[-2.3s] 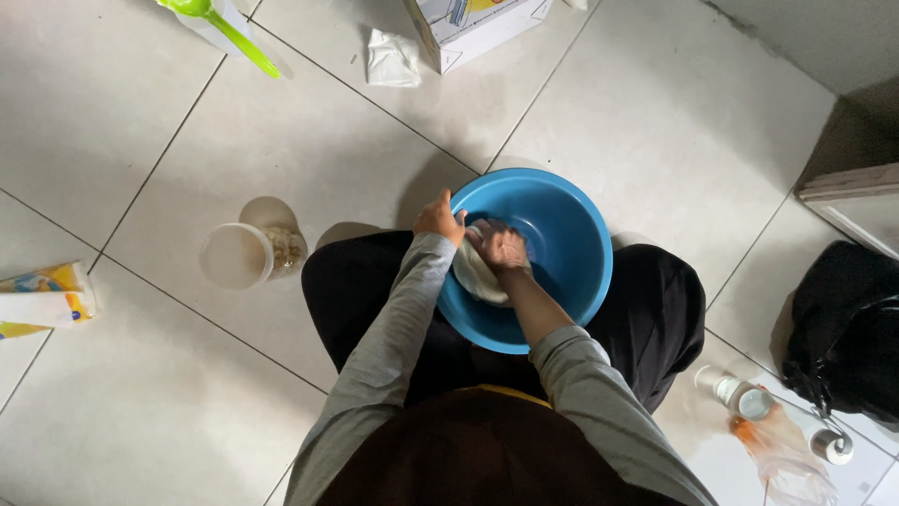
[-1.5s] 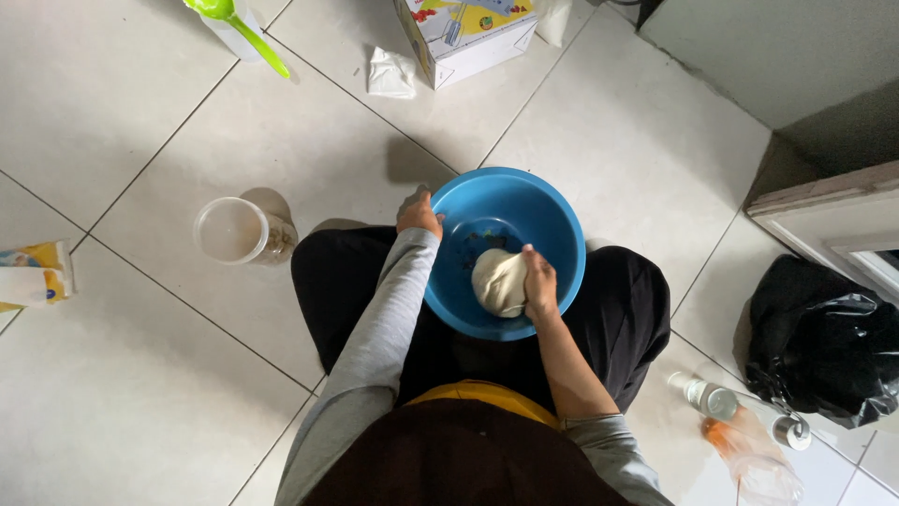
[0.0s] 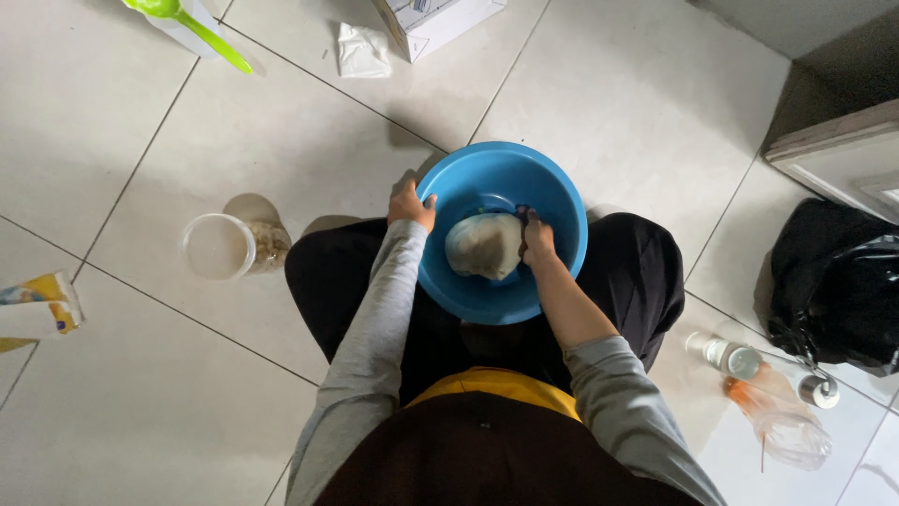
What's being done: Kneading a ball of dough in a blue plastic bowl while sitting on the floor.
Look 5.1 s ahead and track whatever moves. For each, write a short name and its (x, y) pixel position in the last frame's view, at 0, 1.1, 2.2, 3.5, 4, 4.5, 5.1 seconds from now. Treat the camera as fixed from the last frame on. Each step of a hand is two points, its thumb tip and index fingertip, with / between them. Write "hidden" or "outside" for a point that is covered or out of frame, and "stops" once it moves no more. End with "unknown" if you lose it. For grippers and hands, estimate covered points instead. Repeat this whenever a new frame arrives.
ball of white dough: (483, 246) (472, 263) (478, 225) (470, 277) (518, 204) (488, 231) (485, 233)
right hand: (539, 208)/(524, 206) (459, 271)/(460, 246) (475, 173)/(487, 188) (463, 283)/(473, 259) (489, 214)/(510, 200) (453, 234)/(467, 243) (479, 272)/(468, 261)

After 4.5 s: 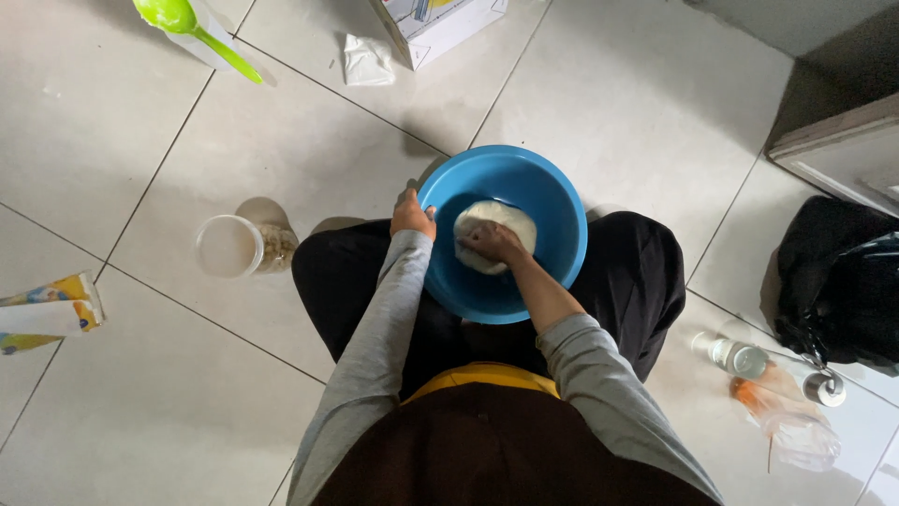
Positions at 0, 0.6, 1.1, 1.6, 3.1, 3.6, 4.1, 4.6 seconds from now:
ball of white dough: (496, 235) (492, 236) (491, 243) (487, 275) (487, 256) (485, 278) (515, 221) (499, 236)
right hand: (460, 238)/(475, 247) (486, 274)/(475, 264) (481, 199)/(501, 208) (448, 277)/(461, 272) (448, 213)/(471, 217) (484, 287)/(484, 266) (497, 245)/(498, 231) (487, 281)/(471, 278)

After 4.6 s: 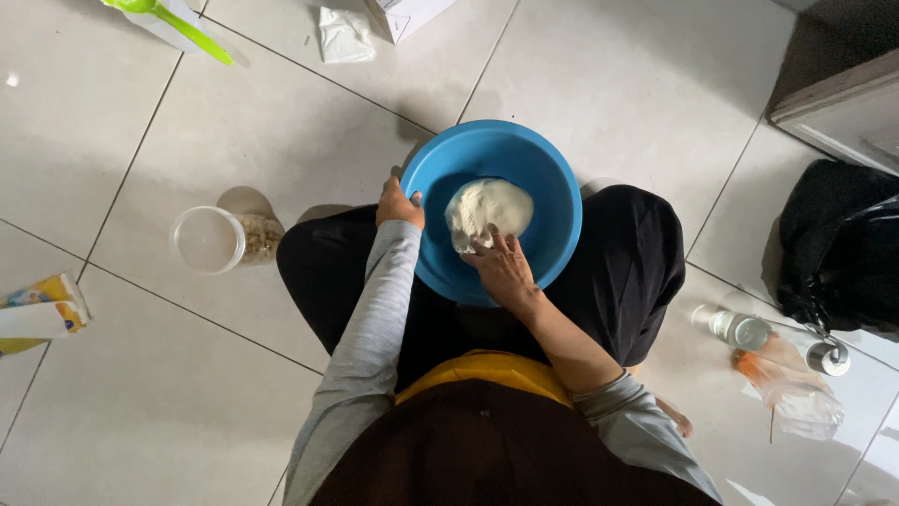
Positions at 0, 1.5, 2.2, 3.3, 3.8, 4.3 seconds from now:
ball of white dough: (489, 214) (462, 231) (458, 228) (491, 246) (495, 254) (488, 239)
left hand: (417, 191)/(399, 184) (420, 201)/(399, 193) (418, 199)/(398, 187) (421, 174)/(401, 163) (438, 165)/(421, 159) (441, 164)/(421, 154)
right hand: (478, 261)/(461, 259) (442, 243)/(439, 221) (446, 245)/(442, 225) (465, 233)/(498, 241) (474, 265)/(492, 227) (468, 202)/(491, 195)

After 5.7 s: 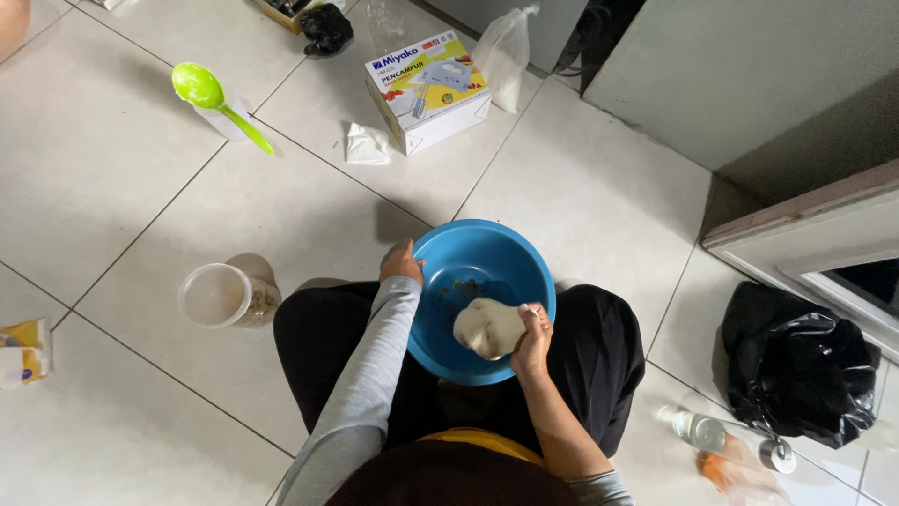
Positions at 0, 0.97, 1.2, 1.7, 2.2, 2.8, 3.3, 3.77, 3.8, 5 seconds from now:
ball of white dough: (490, 327) (480, 306) (481, 296) (477, 310) (485, 328) (471, 305) (474, 296) (467, 315) (466, 312) (481, 292)
left hand: (422, 260)/(409, 240) (421, 268)/(402, 253) (422, 271)/(402, 255) (418, 276)/(403, 257) (415, 275)/(402, 256) (414, 276)/(401, 257) (412, 279)/(391, 272) (419, 275)/(402, 261) stops
right hand: (526, 306)/(526, 314) (441, 307)/(446, 295) (444, 276)/(451, 271) (437, 290)/(452, 288) (493, 322)/(501, 309) (436, 325)/(448, 313) (453, 324)/(449, 306) (487, 270)/(487, 281) (481, 267)/(483, 281) (477, 303)/(489, 284)

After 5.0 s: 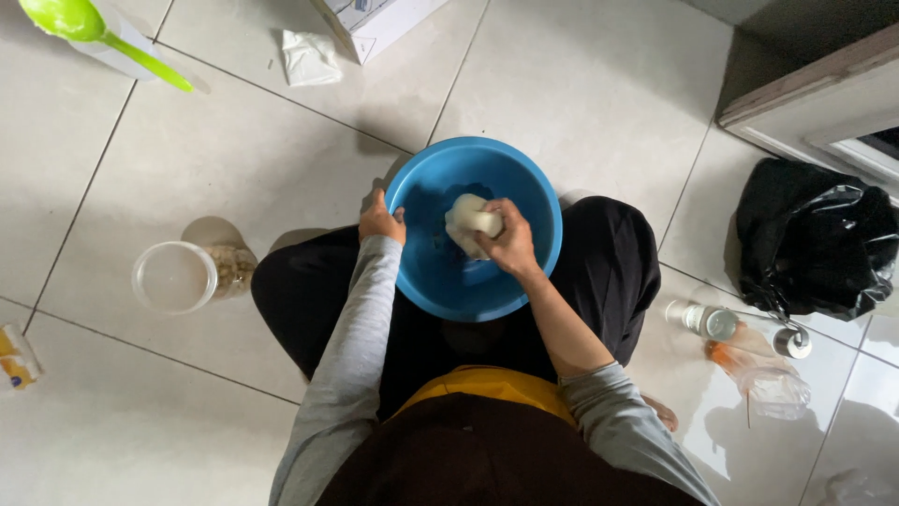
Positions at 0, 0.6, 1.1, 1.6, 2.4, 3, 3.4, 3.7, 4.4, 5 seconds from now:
ball of white dough: (473, 225) (467, 237) (449, 258) (478, 258) (464, 241) (460, 256) (463, 261) (481, 193) (460, 213) (464, 260)
right hand: (470, 238)/(482, 215) (457, 275)/(448, 263) (410, 235)/(426, 216) (469, 259)/(491, 233) (470, 179)/(473, 181) (450, 262)/(456, 229) (459, 258)/(475, 233) (473, 230)/(485, 202) (465, 176)/(477, 178) (434, 281)/(425, 258)

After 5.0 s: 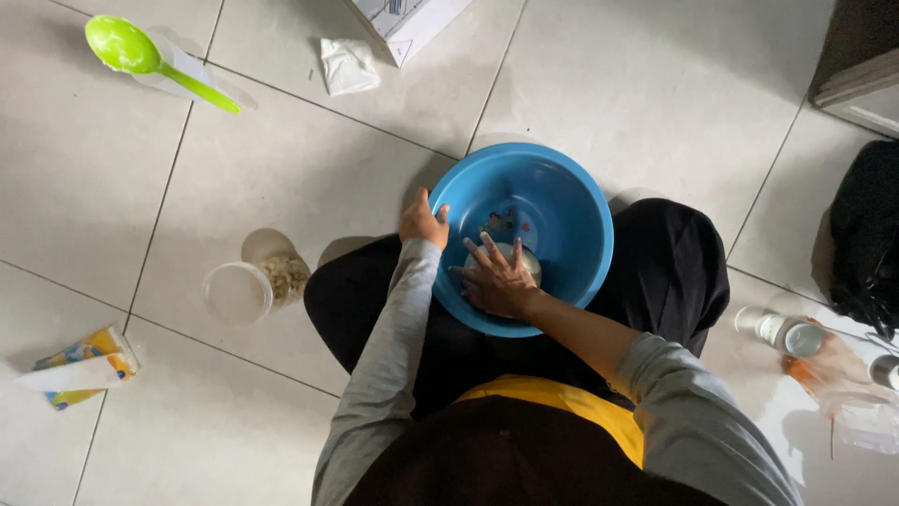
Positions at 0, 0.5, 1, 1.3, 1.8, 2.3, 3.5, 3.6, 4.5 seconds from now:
ball of white dough: (501, 268) (488, 238) (519, 272) (497, 226) (501, 226) (504, 227) (497, 241) (498, 248) (545, 246)
right hand: (470, 290)/(461, 267) (457, 206)/(492, 205) (528, 242)/(526, 247) (479, 263)/(481, 257) (482, 268)/(471, 247) (499, 175)/(513, 173) (456, 219)/(473, 213) (456, 233)/(472, 224) (559, 238)/(576, 229)

